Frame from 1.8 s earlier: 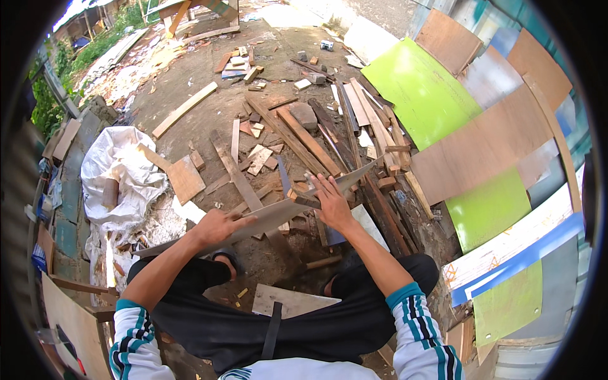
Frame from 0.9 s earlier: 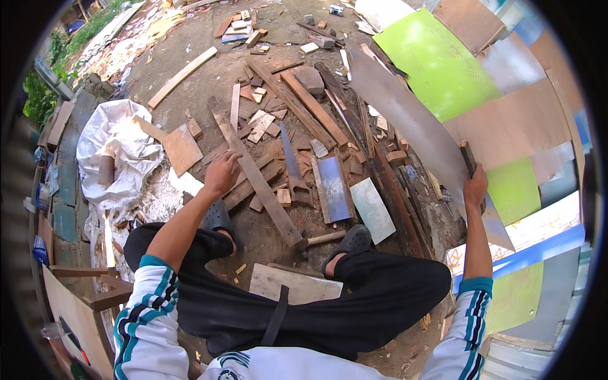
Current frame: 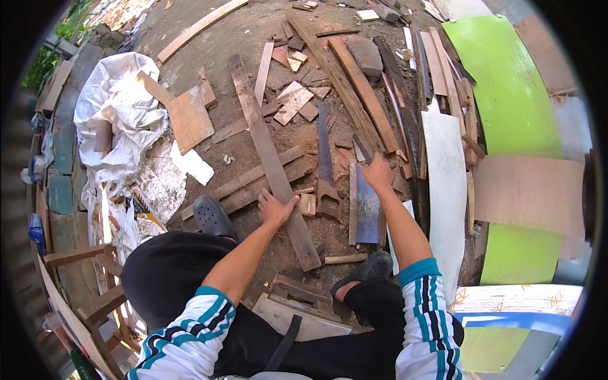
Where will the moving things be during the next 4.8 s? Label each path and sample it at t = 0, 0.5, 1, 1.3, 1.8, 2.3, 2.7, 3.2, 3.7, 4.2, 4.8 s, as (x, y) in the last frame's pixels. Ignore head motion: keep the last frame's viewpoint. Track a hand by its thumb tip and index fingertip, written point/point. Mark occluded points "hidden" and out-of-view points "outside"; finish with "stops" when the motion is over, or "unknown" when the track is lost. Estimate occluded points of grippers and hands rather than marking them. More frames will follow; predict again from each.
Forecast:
short dark tapered wood piece: (367, 156) (368, 123) (422, 150) (381, 178) (319, 193) (318, 186) (344, 223) (333, 235) (322, 265) (321, 268) (310, 264)
long weathered flat plank: (270, 161) (267, 152) (235, 175) (156, 214) (130, 220) (179, 206) (194, 207) (225, 221) (241, 204) (239, 200) (239, 197)
long brown wooden beam: (340, 83) (329, 64) (328, 73) (256, 150) (241, 201) (213, 219) (254, 199) stops
left hand: (299, 199)/(263, 189) (301, 203)/(269, 193) (270, 205)/(243, 191) (202, 212)/(173, 202) (152, 197)/(142, 206) (184, 185)/(179, 200) (203, 187)/(193, 207) (263, 211)/(234, 227) (277, 218)/(241, 216) (279, 225)/(242, 220) (233, 210)/(226, 194)
right hand: (366, 164)/(375, 161) (366, 129)/(373, 122) (420, 150)/(421, 137) (372, 177)/(368, 170) (310, 197)/(306, 193) (300, 189)/(300, 183) (330, 211)/(338, 211) (316, 250)/(323, 234) (308, 275)/(313, 262) (308, 276)/(314, 267) (293, 270)/(303, 261)

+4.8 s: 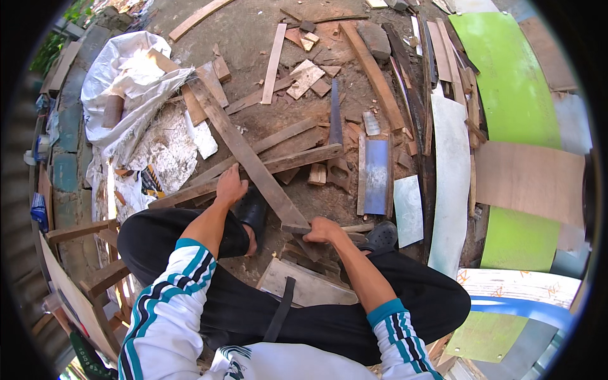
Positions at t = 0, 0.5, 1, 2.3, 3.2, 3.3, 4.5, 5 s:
short dark tapered wood piece: (318, 233) (304, 211) (312, 214) (321, 219) (363, 216) (373, 216) (379, 206) (359, 209)
long weathered flat plank: (251, 163) (250, 157) (255, 163) (223, 200) (278, 142) (285, 143) (285, 164) (284, 164)
long brown wooden beam: (264, 168) (252, 169) (255, 155) stops
left hand: (243, 179)/(236, 164) (247, 179)/(238, 165) (249, 144)/(229, 150) (231, 188)/(208, 208) (296, 148)/(261, 134) (300, 146)/(264, 132) (303, 187)/(275, 175) (301, 186)/(269, 173)
right hand: (302, 239)/(312, 231) (288, 218)/(302, 206) (298, 225)/(305, 214) (308, 229)/(309, 214) (348, 213)/(352, 212) (357, 213)/(361, 212) (373, 200)/(381, 202) (351, 209)/(359, 212)

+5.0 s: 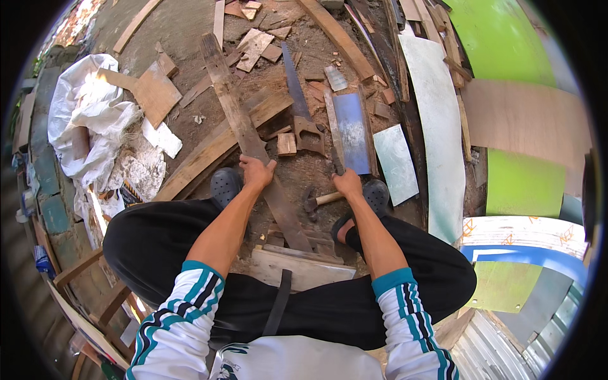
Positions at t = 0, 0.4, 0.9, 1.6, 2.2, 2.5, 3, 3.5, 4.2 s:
short dark tapered wood piece: (342, 173) (368, 186) (354, 188) (333, 182) (251, 186) (244, 185) (214, 162) (183, 196) (189, 224)
hand saw with wooden handle: (298, 100) (298, 100) (298, 100) (298, 100) (298, 100) (294, 99) (301, 101) (324, 107) (297, 138)
left hand: (274, 162)/(238, 156) (272, 160)/(235, 155) (270, 161)/(233, 154) (271, 152)/(234, 150) (226, 153)/(236, 153) (193, 151)/(213, 150) (142, 154)/(169, 153) (102, 188)/(129, 173) (99, 199)/(125, 175)
right hand: (333, 174)/(344, 176) (364, 167)/(369, 169) (345, 172)/(353, 173) (342, 145)/(317, 160) (300, 164)/(308, 146) (298, 156)/(302, 137) (300, 141)/(314, 132) (321, 172)/(338, 158) (306, 257)/(341, 238)

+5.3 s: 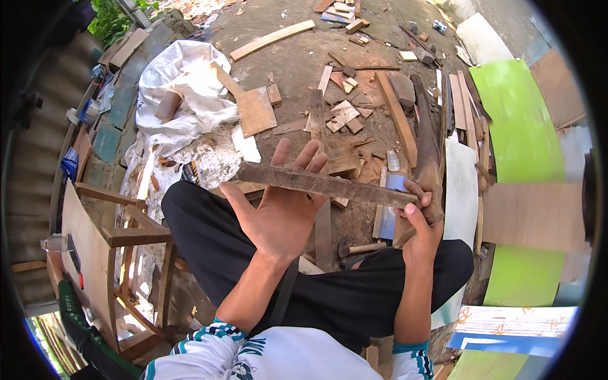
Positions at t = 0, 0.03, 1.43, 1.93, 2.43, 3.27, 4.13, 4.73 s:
short dark tapered wood piece: (328, 185) (326, 187) (337, 195) (340, 192) (341, 190) (366, 194) (387, 209) (389, 197)
hand saw with wooden handle: (427, 152) (427, 150) (466, 160) (464, 157) (460, 157) (464, 182) (473, 197) (470, 203)
left hand: (216, 183)/(289, 141) (213, 185)/(289, 142) (229, 178)/(262, 131) (236, 176)/(259, 145) (242, 175)/(261, 152) (269, 167)/(293, 156) (306, 172)/(329, 166) (330, 151)/(338, 168)
right hand: (410, 203)/(420, 198) (408, 207)/(421, 199) (403, 218)/(433, 209) (408, 219)/(435, 207) (413, 216)/(438, 198) (426, 216)/(437, 195) (447, 237)/(463, 219) (448, 231)/(460, 217)

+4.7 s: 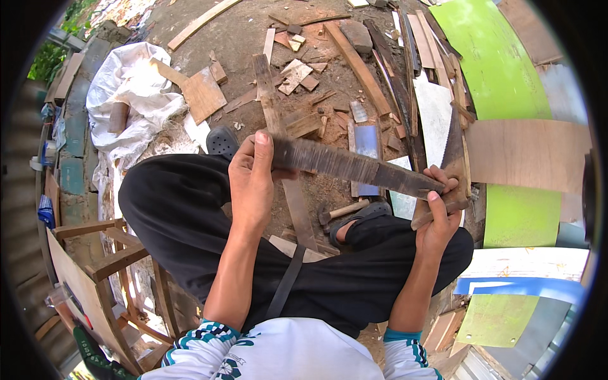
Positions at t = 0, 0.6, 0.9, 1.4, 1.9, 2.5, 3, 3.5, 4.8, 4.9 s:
short dark tapered wood piece: (351, 166) (318, 122) (321, 124) (297, 135) (285, 152) (293, 149) (294, 150) (294, 151) (346, 120) (346, 127)
hand saw with wooden handle: (454, 157) (390, 140) (400, 131) (399, 134) (389, 144) (349, 160) (332, 170) (336, 163) (453, 141) (425, 138)
left hand: (264, 130)/(283, 145) (320, 130)/(315, 99) (319, 135)/(317, 107) (307, 142)/(304, 121) (293, 158)/(297, 140) (293, 146)/(280, 131) (297, 145)/(293, 142) (295, 148)/(292, 146) (338, 114)/(350, 119) (343, 117)/(357, 116)
right hand: (432, 192)/(444, 173) (378, 202)/(384, 189) (387, 196)/(391, 184) (399, 182)/(398, 177) (388, 183)/(388, 178) (355, 214)/(356, 200) (335, 228)/(340, 219) (347, 210)/(349, 213) (436, 327)/(431, 282) (424, 326)/(423, 284)

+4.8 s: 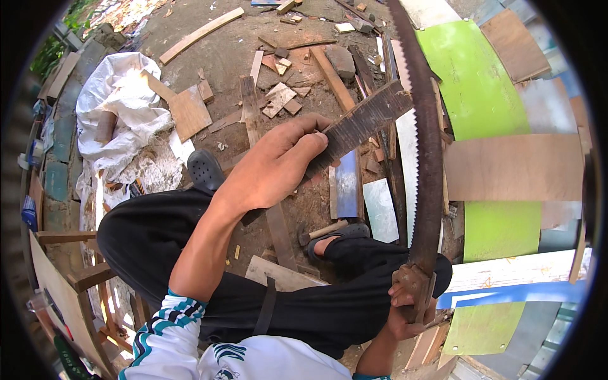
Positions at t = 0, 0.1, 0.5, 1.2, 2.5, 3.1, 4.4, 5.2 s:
short dark tapered wood piece: (328, 144) (328, 150) (320, 138) (295, 124) (303, 140) (307, 144) (301, 148) (299, 145)
hand saw with wooden handle: (428, 161) (401, 160) (337, 177) (325, 181) (315, 179) (323, 187) (316, 180) (308, 166)
left hand: (321, 139)/(331, 143) (325, 141)/(338, 141) (303, 133)/(317, 136) (276, 122)/(283, 135) (292, 136)/(287, 156) (300, 142)/(295, 163) (296, 143)/(291, 165) (291, 137)/(286, 163)
right hand: (420, 335)/(411, 294) (408, 334)/(404, 296) (381, 329)/(388, 304) (371, 312)/(382, 298) (345, 285)/(355, 278) (350, 281)/(358, 279) (349, 277)/(353, 276) (335, 249)/(348, 254)

